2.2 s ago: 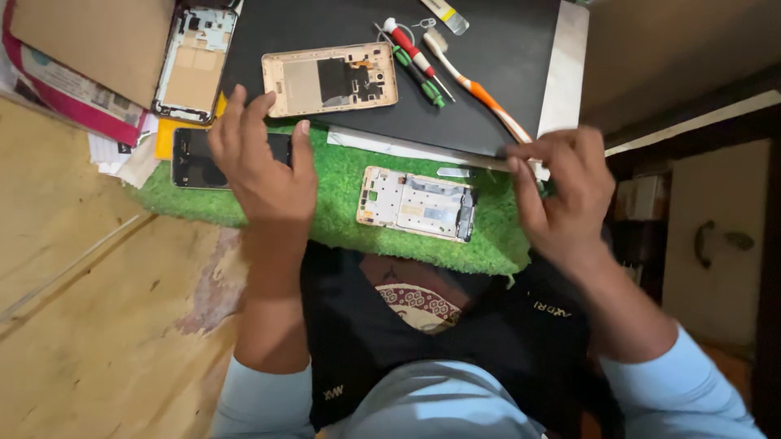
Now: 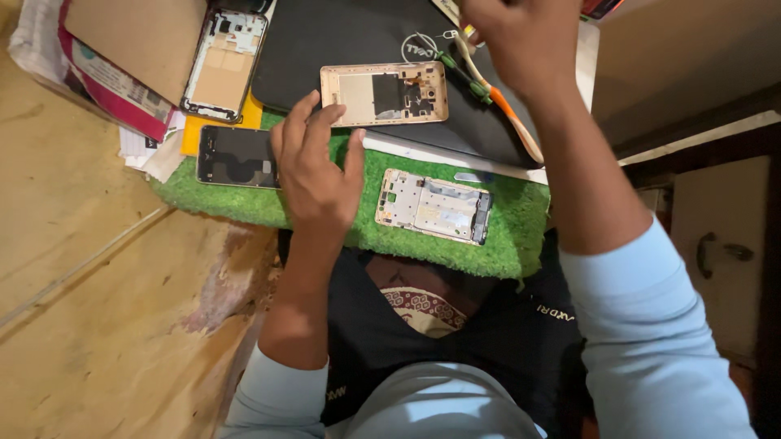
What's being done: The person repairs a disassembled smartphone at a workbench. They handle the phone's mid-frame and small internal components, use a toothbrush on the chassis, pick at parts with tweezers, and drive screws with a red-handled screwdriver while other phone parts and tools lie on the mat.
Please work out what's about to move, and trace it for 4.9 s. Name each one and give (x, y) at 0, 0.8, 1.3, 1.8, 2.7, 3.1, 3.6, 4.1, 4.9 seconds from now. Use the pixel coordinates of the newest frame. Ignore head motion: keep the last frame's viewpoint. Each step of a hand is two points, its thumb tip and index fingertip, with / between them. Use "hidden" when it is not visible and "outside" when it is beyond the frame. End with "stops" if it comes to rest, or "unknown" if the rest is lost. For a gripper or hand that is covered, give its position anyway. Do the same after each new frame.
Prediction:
red and white screwdriver: (469, 29) (416, 32) (444, 28) (555, 140) (534, 187) (535, 187) (538, 189) (536, 189) (502, 182)
left hand: (358, 136)/(338, 110) (360, 136)/(337, 109) (359, 136)/(337, 109) (412, 165)/(415, 145) (468, 255)/(467, 193) (467, 256)/(467, 207) stops
right hand: outside/(463, 3) (419, 40)/outside (440, 29)/outside (556, 143)/(592, 99) (539, 190)/(567, 154) (540, 190)/(568, 153) (541, 191)/(573, 153) (540, 195)/(573, 156) (495, 187)/(499, 147)

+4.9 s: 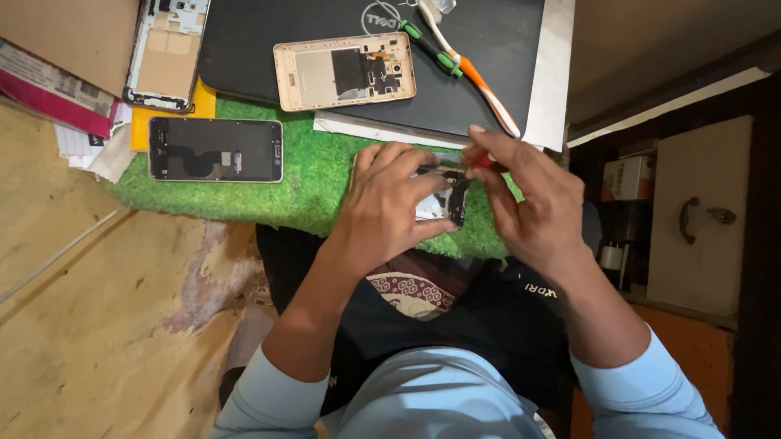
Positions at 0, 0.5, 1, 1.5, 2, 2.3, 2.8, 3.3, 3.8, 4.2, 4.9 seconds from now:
red and white screwdriver: (477, 160) (472, 164) (472, 168) (473, 172) (474, 177) (477, 163) (510, 74) (409, 35) (413, 39) (413, 41) (392, 31)
left hand: (449, 236)/(443, 188) (449, 236)/(442, 187) (449, 235)/(446, 191) (447, 235)/(445, 191) (447, 232)/(435, 175) (450, 233)/(435, 175) (453, 230)/(454, 186) (459, 229)/(452, 192) (460, 230)/(451, 192) (460, 229)/(451, 193) (460, 228)/(465, 185)
right hand: (473, 165)/(472, 123) (469, 167)/(472, 133) (476, 170)/(475, 138) (466, 178)/(471, 151) (469, 180)/(469, 148) (466, 173)/(472, 132) (501, 82)/(559, 17) (407, 42)/outside (405, 45)/outside (408, 45)/outside (399, 56)/(388, 30)

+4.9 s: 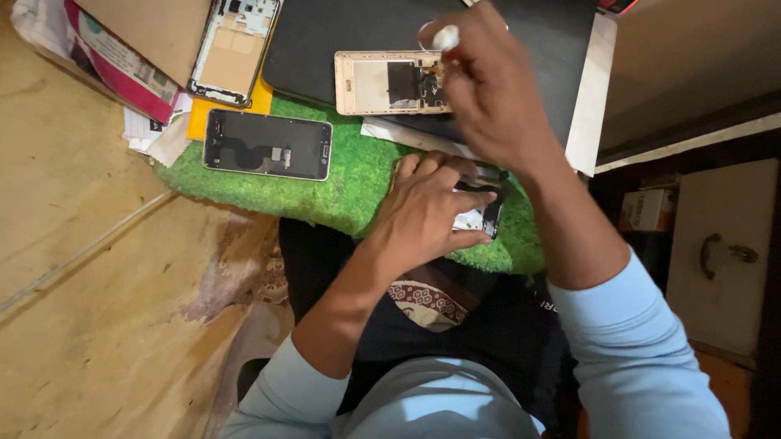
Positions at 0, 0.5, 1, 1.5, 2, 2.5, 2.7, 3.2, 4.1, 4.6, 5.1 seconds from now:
red and white screwdriver: (442, 49) (407, 95) (529, 154) (528, 216) (522, 208) (524, 210) (534, 201) (569, 183) (523, 204) (509, 200) (503, 193)
left hand: (484, 242)/(492, 200) (484, 243)/(491, 201) (481, 246)/(484, 194) (480, 251)/(479, 198) (476, 260)/(475, 200) (473, 260)/(468, 201) (470, 258)/(474, 204) (467, 256)/(483, 216) (466, 254)/(480, 209) (467, 254)/(470, 191) (468, 249)/(469, 189)
right hand: (444, 73)/(439, 48) (415, 95)/(415, 87) (511, 161)/(521, 146) (518, 217)/(513, 210) (512, 212)/(506, 206) (515, 215)/(502, 208) (522, 207)/(517, 190) (561, 190)/(604, 157) (510, 208)/(537, 175) (502, 204)/(508, 176) (514, 199)/(510, 178)

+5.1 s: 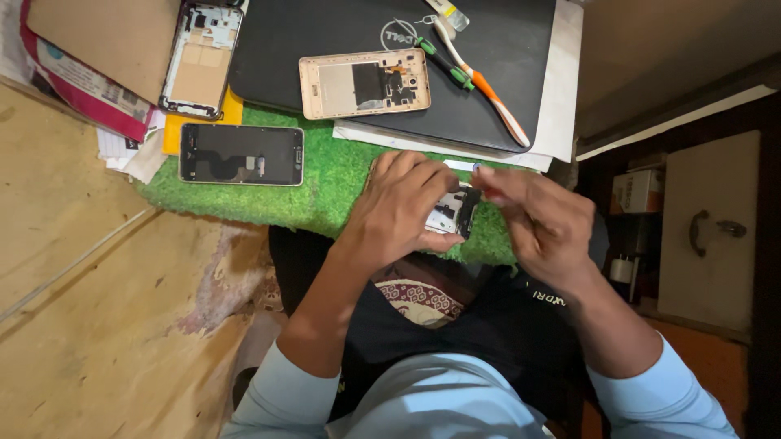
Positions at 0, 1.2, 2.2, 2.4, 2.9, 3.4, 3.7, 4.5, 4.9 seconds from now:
red and white screwdriver: (482, 185) (497, 191) (566, 211) (570, 213) (565, 196) (542, 188) (543, 188) (521, 244) (526, 227)
left hand: (455, 244)/(450, 184) (454, 239)/(448, 190) (344, 89)/(335, 94) (352, 79)/(345, 83) (471, 208)/(465, 193) (453, 239)/(455, 225) (447, 243)/(457, 223) (452, 245)/(459, 221) (457, 237)/(462, 215)
right hand: (493, 190)/(487, 170) (480, 196)/(501, 168) (552, 208)/(585, 187) (556, 212)/(592, 190) (553, 196)/(582, 171) (528, 190)/(553, 164) (531, 190)/(557, 163) (516, 244)/(553, 212) (525, 230)/(566, 205)

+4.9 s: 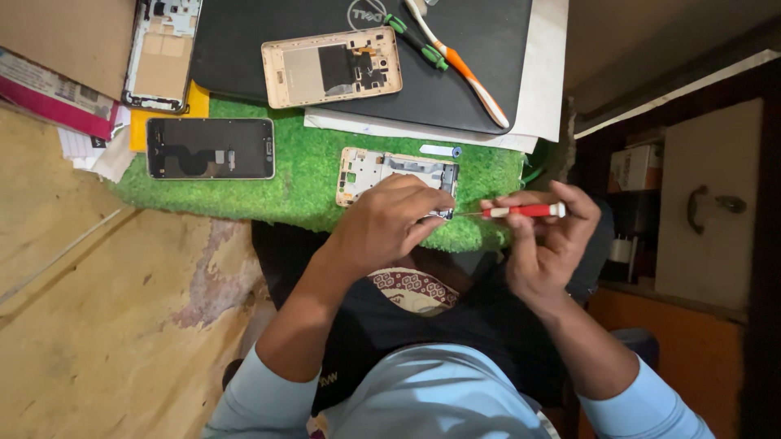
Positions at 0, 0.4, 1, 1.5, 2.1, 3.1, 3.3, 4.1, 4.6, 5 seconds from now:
red and white screwdriver: (515, 211) (505, 224) (504, 224) (505, 219) (468, 215) (467, 207) (471, 210) (468, 208) (479, 213) (488, 216)
left hand: (444, 224)/(448, 201) (443, 223)/(450, 200) (444, 223)/(450, 200) (445, 223)/(451, 200) (438, 225)/(447, 194) (435, 223)/(440, 212) (432, 224)/(441, 214) (434, 221)/(438, 211) (431, 217)/(432, 199) (434, 211)/(433, 200)
right hand: (514, 214)/(555, 187) (484, 229)/(529, 213) (485, 226)/(529, 212) (487, 223)/(530, 205) (469, 220)/(465, 188) (480, 214)/(475, 199) (474, 215)/(474, 192) (467, 217)/(467, 192) (475, 218)/(460, 204) (476, 221)/(461, 209)

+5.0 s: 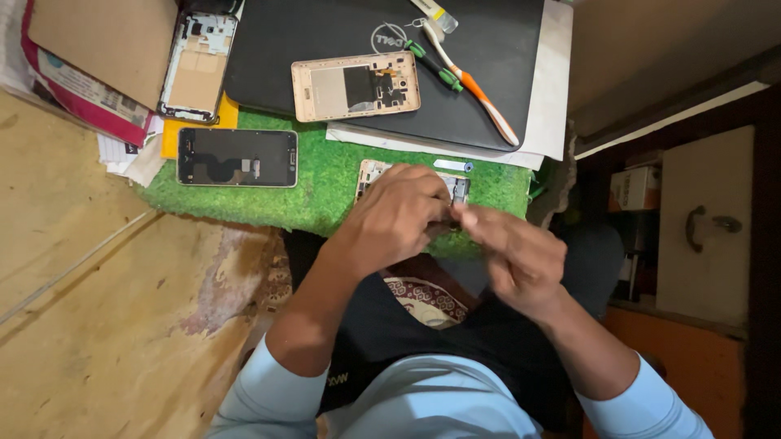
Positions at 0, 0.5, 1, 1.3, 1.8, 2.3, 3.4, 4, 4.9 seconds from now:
red and white screwdriver: (497, 228) (509, 233) (538, 225) (554, 224) (551, 223) (550, 220) (506, 173) (504, 171) (478, 166)
left hand: (443, 223)/(443, 213) (366, 106)/(361, 104) (351, 92)/(342, 94) (384, 97)/(380, 103) (455, 174)/(452, 181) (456, 185)/(453, 189) (446, 251)/(455, 179) stops
right hand: (485, 233)/(471, 221) (509, 236)/(517, 226) (540, 228)/(556, 214) (555, 221)/(574, 207) (554, 222)/(571, 208) (552, 220)/(565, 205) (511, 172)/(531, 137) (501, 170)/(520, 135) (455, 170)/(473, 135)

